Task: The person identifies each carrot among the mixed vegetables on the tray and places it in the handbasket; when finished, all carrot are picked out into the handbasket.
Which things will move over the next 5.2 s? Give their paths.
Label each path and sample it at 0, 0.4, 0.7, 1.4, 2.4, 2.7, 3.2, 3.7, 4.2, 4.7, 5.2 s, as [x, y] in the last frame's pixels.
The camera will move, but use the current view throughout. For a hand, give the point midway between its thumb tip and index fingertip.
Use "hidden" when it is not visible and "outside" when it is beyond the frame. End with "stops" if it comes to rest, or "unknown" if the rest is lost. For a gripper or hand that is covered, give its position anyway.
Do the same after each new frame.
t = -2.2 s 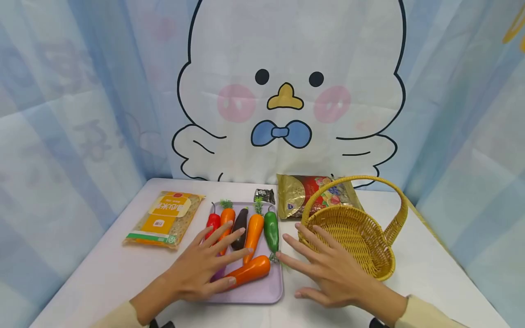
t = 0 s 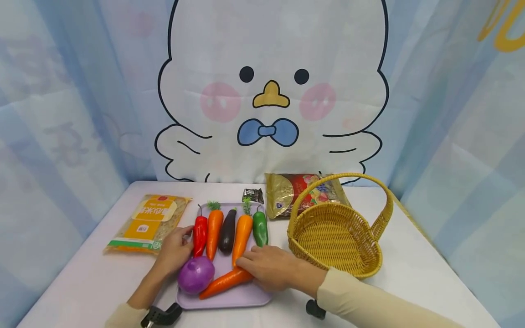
orange toy carrot: [230, 281] [230, 282] [229, 278] [244, 253] [290, 232] [305, 225] [312, 222] [309, 224] [308, 229] [307, 235] [297, 240]
right hand: [247, 271] [246, 270] [246, 265] [265, 247] [309, 224] [323, 215] [330, 211] [328, 218] [327, 223] [324, 218] [318, 218]

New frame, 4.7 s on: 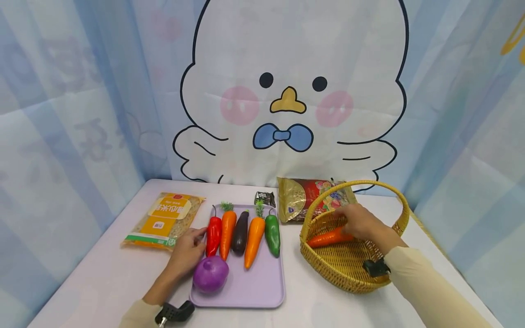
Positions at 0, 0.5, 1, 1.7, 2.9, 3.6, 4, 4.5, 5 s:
right hand: [337, 224] [331, 224] [321, 226] [305, 231] [261, 221] [254, 232] [253, 234] [253, 235] [253, 231]

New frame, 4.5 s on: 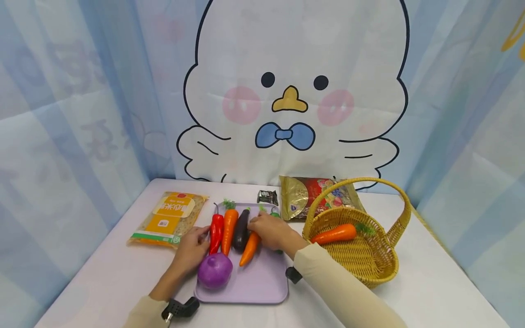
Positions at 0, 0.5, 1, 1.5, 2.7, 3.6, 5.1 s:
orange toy carrot: [252, 243] [249, 241] [254, 236] [261, 239] [286, 241] [323, 234] [341, 241]
right hand: [256, 233] [256, 229] [263, 226] [272, 230] [295, 235] [331, 232] [349, 242]

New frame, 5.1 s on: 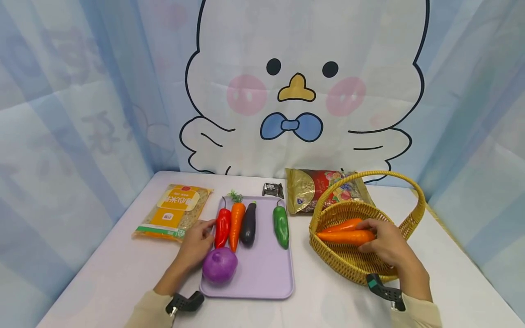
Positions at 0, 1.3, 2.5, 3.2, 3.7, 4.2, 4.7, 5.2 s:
orange toy carrot: [349, 237] [347, 248] stops
dark purple toy eggplant: [249, 225] [249, 225] [249, 225] [249, 225] [257, 233] [253, 229] stops
right hand: [358, 238] [348, 220] [256, 218] [239, 209] [239, 212] [240, 215] [241, 212] [246, 213]

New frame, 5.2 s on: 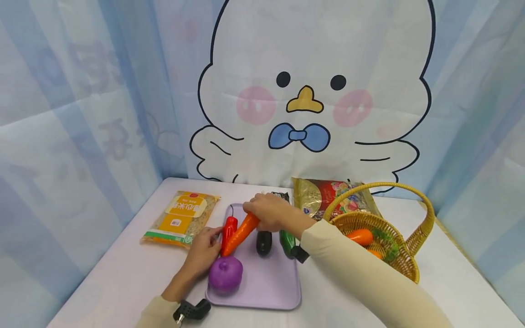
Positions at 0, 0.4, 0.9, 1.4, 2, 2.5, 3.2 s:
orange toy carrot: [241, 233] [254, 235] [281, 243] [310, 256] [323, 260] [336, 257] hidden
right hand: [254, 220] [266, 225] [292, 236] [318, 247] [331, 250] [343, 250] unknown

